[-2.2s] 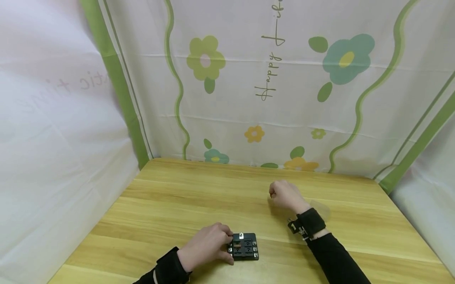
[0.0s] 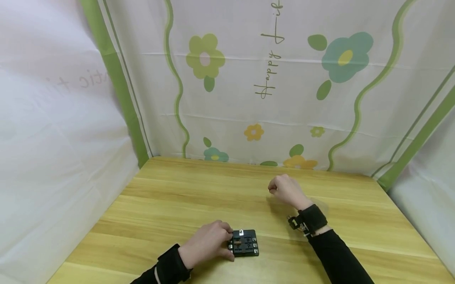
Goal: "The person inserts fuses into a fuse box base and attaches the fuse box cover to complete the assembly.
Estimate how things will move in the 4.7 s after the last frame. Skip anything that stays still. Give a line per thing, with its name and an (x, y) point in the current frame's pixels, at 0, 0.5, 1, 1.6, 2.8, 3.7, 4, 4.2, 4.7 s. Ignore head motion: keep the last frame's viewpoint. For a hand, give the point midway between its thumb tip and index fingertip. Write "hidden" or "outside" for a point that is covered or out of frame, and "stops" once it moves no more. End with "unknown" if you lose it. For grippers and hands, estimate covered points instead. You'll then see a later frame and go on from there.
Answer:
red blade fuse: (270, 192) (270, 193) (274, 194) (273, 195) (271, 204) (255, 226) (253, 227) (251, 228) (248, 233)
right hand: (270, 192) (270, 194) (273, 195) (272, 197) (270, 207) (254, 228) (252, 231) (251, 232) (247, 237)

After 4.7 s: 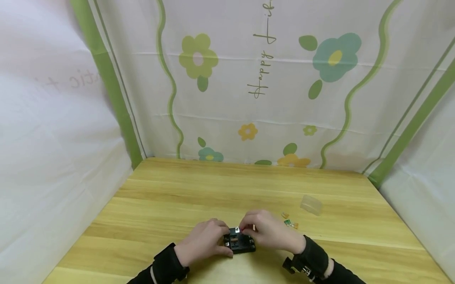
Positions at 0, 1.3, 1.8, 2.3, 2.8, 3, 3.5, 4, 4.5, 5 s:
red blade fuse: (242, 231) (235, 242) (235, 243) (235, 243) (235, 242) (236, 242) (235, 243) hidden hidden hidden
right hand: (242, 235) (235, 246) (234, 248) (234, 249) (235, 247) (235, 247) (234, 247) (234, 249) stops

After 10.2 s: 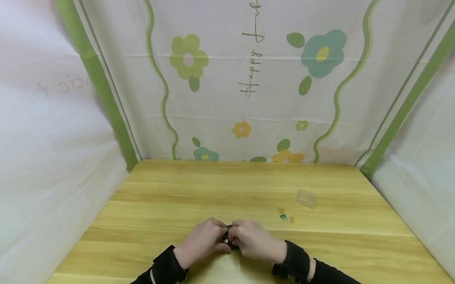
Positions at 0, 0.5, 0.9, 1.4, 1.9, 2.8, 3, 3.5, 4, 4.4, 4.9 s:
right hand: (232, 245) (231, 246) (231, 246) (231, 246) (255, 218) (281, 209) (281, 210) (281, 213) stops

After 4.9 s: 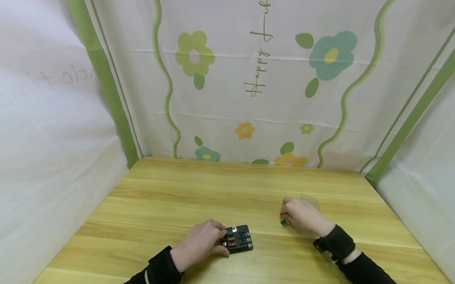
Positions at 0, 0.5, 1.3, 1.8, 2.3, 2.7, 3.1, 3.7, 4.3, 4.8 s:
right hand: (282, 219) (282, 220) (280, 215) (283, 214) (279, 214) (277, 211) (277, 211) (276, 212) stops

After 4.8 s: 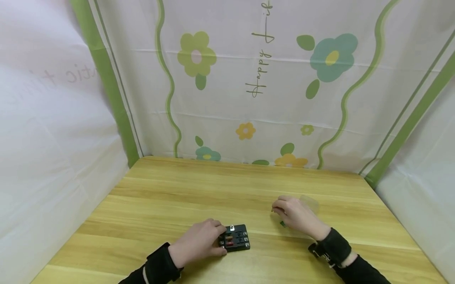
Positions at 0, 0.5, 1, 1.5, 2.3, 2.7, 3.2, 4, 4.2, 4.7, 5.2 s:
orange blade fuse: (272, 211) (269, 212) (257, 220) (248, 226) (238, 228) (237, 229) (237, 229) (237, 230) (237, 230) hidden hidden
right hand: (274, 213) (269, 215) (257, 223) (248, 228) (238, 232) (237, 233) (237, 234) (237, 234) (238, 235) stops

